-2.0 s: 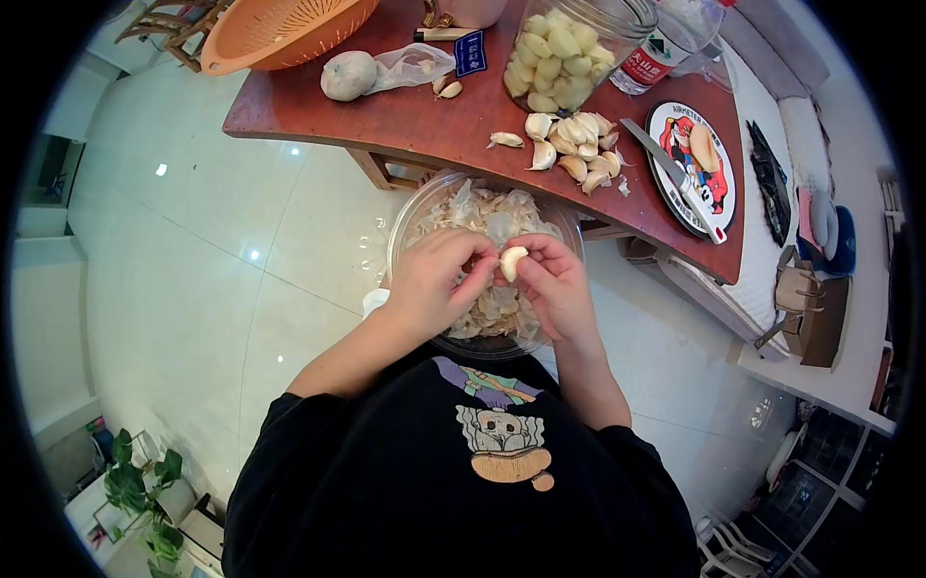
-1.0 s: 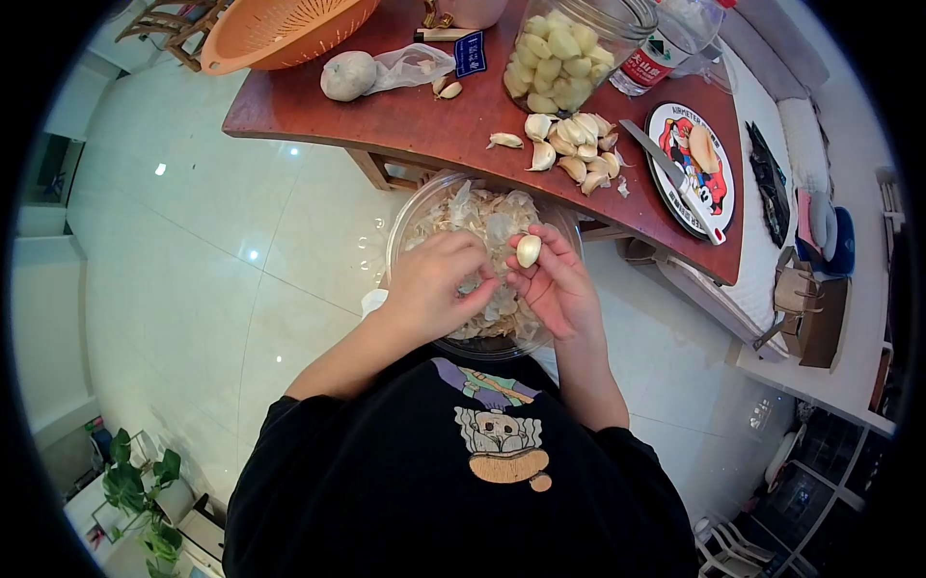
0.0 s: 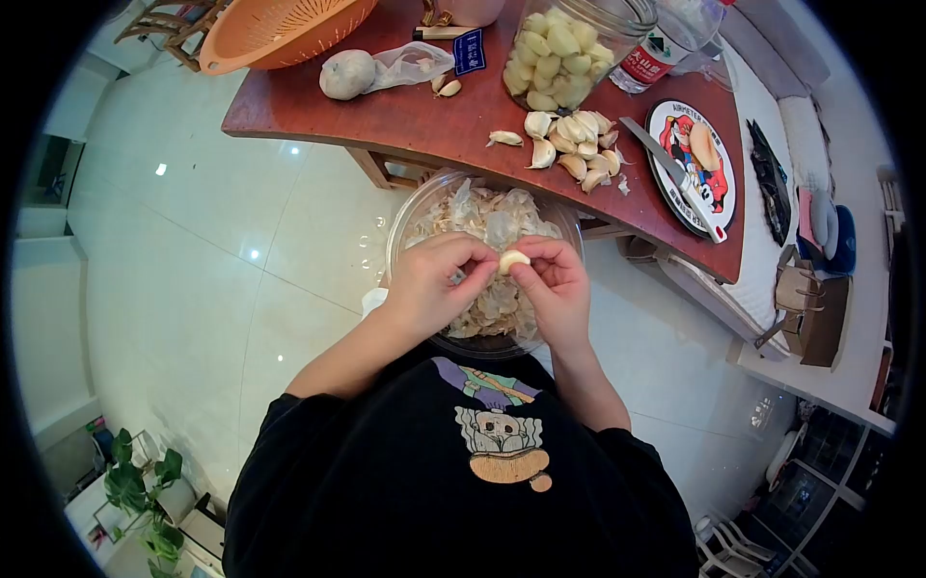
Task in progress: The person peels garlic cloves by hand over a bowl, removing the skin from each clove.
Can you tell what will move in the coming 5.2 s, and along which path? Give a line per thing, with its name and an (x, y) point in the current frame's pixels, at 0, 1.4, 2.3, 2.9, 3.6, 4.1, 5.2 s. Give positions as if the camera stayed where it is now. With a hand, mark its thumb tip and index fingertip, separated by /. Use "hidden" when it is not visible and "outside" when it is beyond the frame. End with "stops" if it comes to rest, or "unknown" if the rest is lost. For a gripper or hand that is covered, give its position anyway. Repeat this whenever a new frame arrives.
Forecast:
right hand: (513, 271)/(522, 252) (526, 257)/(515, 238) (517, 267)/(519, 241) (516, 266)/(515, 242) (501, 276)/(520, 254) stops

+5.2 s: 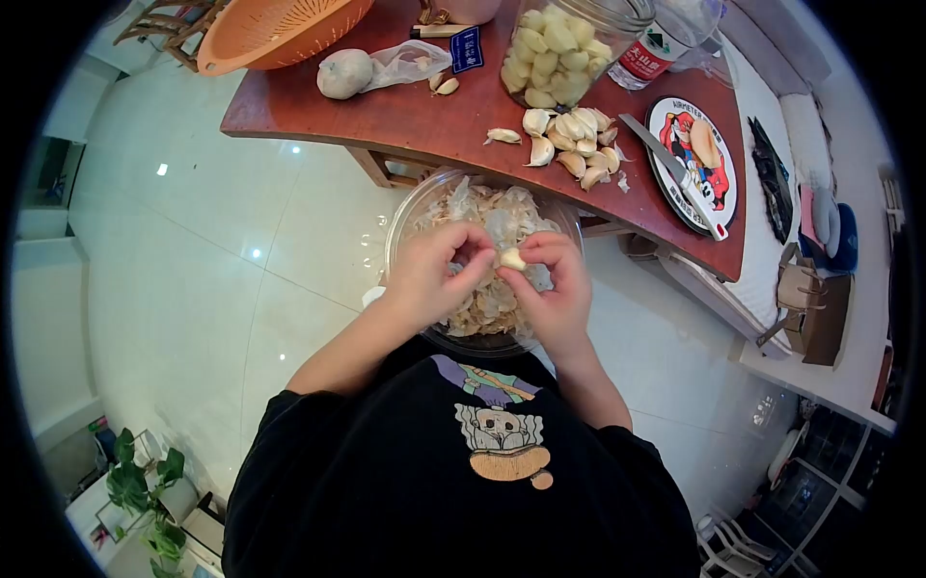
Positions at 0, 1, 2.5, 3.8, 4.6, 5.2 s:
pale garlic clove: (512, 260) (511, 262) (514, 263) (513, 264) (643, 140) hidden
left hand: (489, 260)/(484, 249) (490, 259)/(487, 251) (492, 263)/(488, 256) (491, 260)/(495, 253) (480, 264)/(481, 253) (465, 256)/(465, 250)
right hand: (501, 273)/(524, 255) (497, 278)/(525, 256) (511, 277)/(520, 248) (513, 281)/(522, 248) (640, 159)/(662, 125) (672, 85)/(686, 64)

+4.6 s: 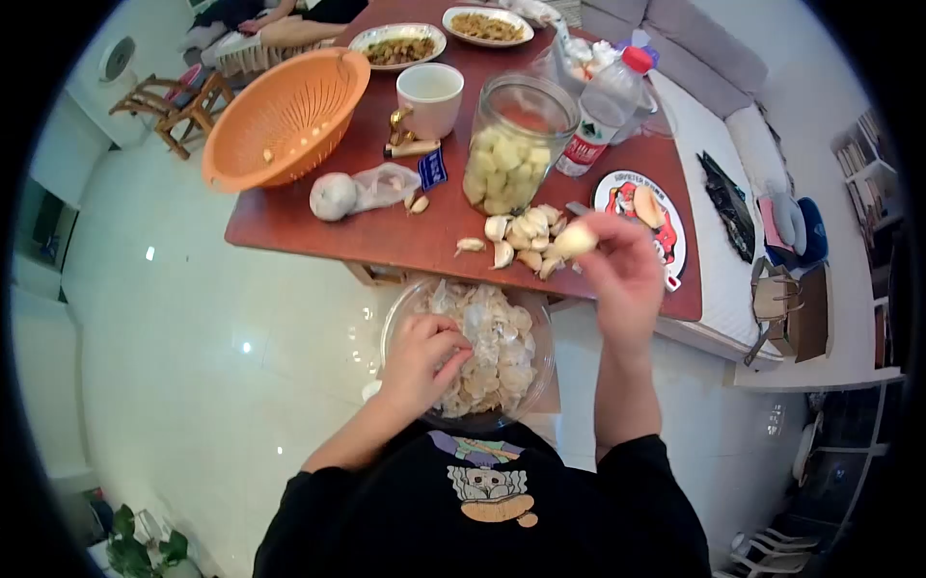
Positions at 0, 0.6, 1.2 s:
right hand: (574, 257)/(588, 226) (596, 185)/(604, 164) (501, 294)/(509, 259)

